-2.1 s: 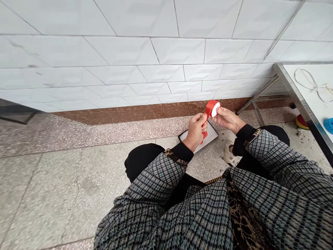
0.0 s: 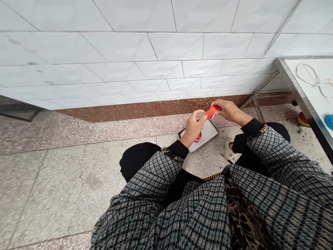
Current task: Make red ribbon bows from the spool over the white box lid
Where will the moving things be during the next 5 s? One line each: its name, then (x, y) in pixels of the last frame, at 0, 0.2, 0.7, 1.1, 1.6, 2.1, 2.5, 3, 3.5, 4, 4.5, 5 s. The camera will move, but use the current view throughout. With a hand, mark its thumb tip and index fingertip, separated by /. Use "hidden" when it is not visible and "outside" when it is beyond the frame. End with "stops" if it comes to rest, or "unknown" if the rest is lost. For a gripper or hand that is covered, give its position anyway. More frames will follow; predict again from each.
right hand: (215, 115)/(210, 109) (215, 115)/(213, 109) (212, 115)/(212, 108) (212, 114)/(210, 109) (210, 113)/(209, 110) (206, 113)/(206, 111) (208, 116)/(203, 108) (212, 111)/(209, 104) (208, 112)/(209, 110) (207, 113)/(208, 111) stops

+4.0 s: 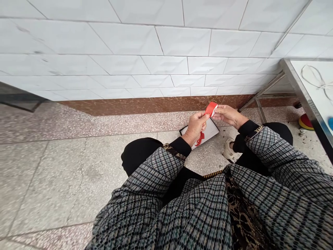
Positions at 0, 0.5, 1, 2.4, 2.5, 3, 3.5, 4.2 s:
left hand: (213, 112)/(207, 118) (212, 113)/(205, 116) (212, 112)/(209, 109) (212, 112)/(208, 117) (212, 113)/(208, 117) (211, 114)/(207, 117) (212, 116)/(210, 110) (211, 113)/(208, 114)

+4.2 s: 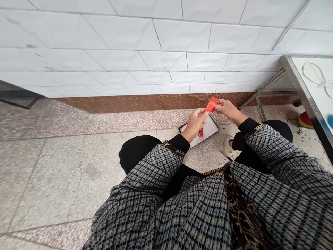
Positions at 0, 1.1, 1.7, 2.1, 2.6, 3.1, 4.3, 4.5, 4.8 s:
red ribbon spool: (213, 104) (212, 107) (211, 107) (211, 107) (209, 110) (209, 109) stops

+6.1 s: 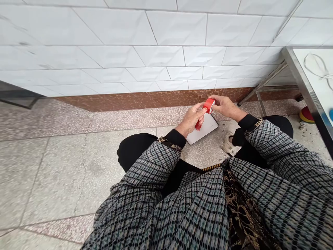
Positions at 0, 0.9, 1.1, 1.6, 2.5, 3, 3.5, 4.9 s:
red ribbon spool: (210, 105) (211, 102) (210, 103) (210, 103) (209, 102) (205, 102) (199, 99) (210, 90)
left hand: (208, 108)/(208, 104) (208, 110)/(205, 112) (206, 108)/(202, 111) (210, 109)/(206, 113) (211, 107)/(204, 115) (205, 106)/(198, 110) (202, 102)/(200, 101) (206, 93)/(200, 103)
right hand: (211, 107)/(206, 102) (213, 104)/(208, 98) (212, 104)/(208, 100) (211, 105)/(208, 103) (207, 105)/(210, 103) (204, 106)/(204, 104) (198, 104)/(201, 102) (211, 95)/(207, 89)

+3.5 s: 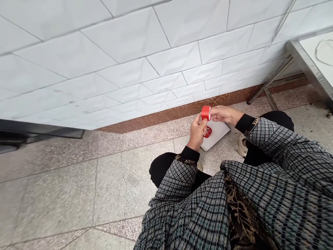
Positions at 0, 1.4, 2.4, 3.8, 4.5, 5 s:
red ribbon spool: (206, 112) (215, 104) (214, 105) (214, 104) (213, 106) (213, 111)
left hand: (209, 117)/(207, 113) (211, 109)/(207, 118) (213, 110)/(210, 117) (214, 109)/(212, 117) (214, 109)/(213, 107) (215, 113)/(213, 114)
right hand: (206, 117)/(208, 114) (216, 107)/(212, 102) (214, 108)/(213, 104) (213, 107)/(212, 103) (213, 108)/(212, 105) (215, 114)/(208, 106)

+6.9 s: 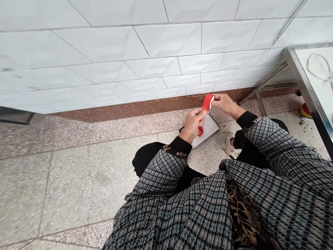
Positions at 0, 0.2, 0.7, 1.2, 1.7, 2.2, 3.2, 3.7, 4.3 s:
left hand: (210, 108)/(206, 115) (211, 108)/(206, 115) (211, 109)/(207, 115) (207, 109)/(205, 105) (207, 108)/(204, 107) (207, 108)/(204, 107) (208, 110)/(204, 115) (207, 109)/(201, 114) (209, 111)/(206, 105)
right hand: (210, 105)/(208, 103) (209, 105)/(208, 103) (204, 106)/(205, 104) (203, 106)/(204, 105) (203, 108)/(204, 103) (204, 109)/(205, 103) (202, 105)/(205, 107) (200, 104)/(203, 106) (203, 106)/(203, 109)

